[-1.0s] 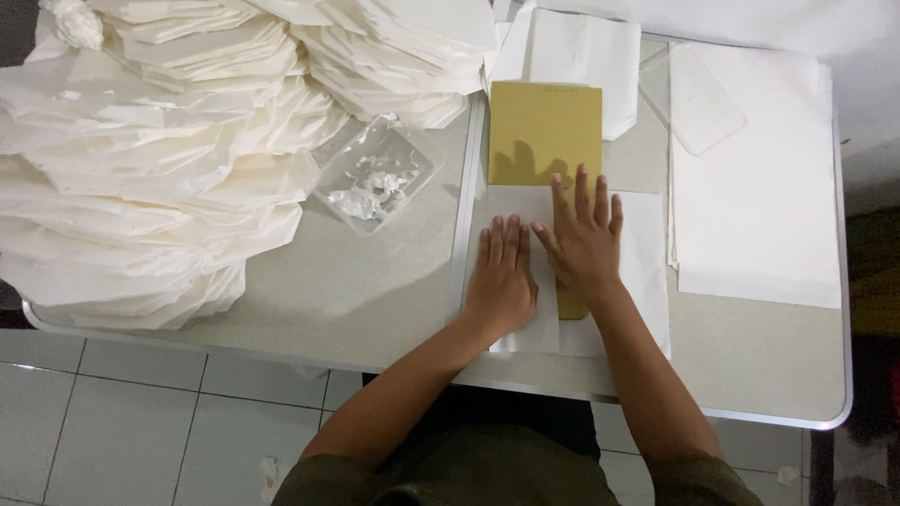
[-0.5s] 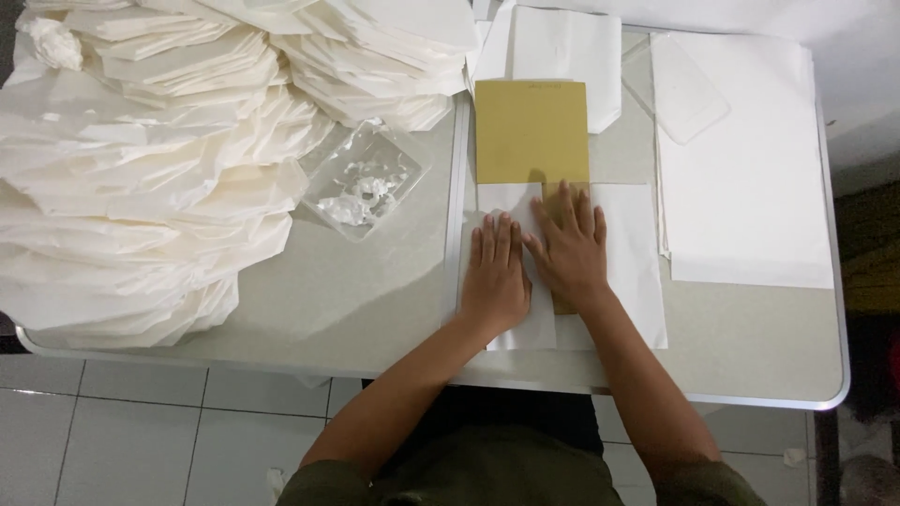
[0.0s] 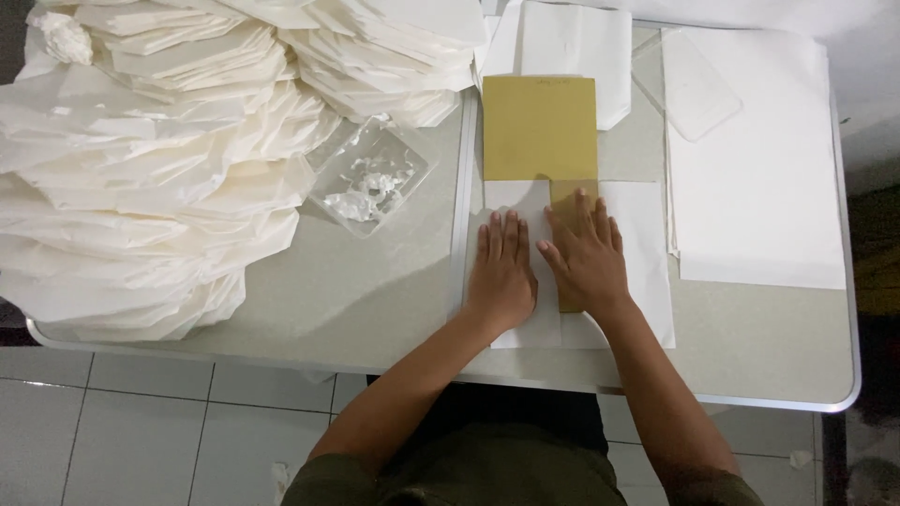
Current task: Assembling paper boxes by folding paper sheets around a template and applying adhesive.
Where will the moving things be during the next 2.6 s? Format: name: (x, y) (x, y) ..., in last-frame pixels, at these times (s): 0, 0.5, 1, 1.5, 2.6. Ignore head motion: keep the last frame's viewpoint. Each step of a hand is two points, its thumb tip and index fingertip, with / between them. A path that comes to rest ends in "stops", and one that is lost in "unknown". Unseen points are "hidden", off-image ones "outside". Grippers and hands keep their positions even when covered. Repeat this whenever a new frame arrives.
right hand: (538, 241)/(547, 210) (505, 213)/(520, 169) (361, 247)/(362, 198) (341, 250)/(353, 209) (584, 305)/(565, 296)

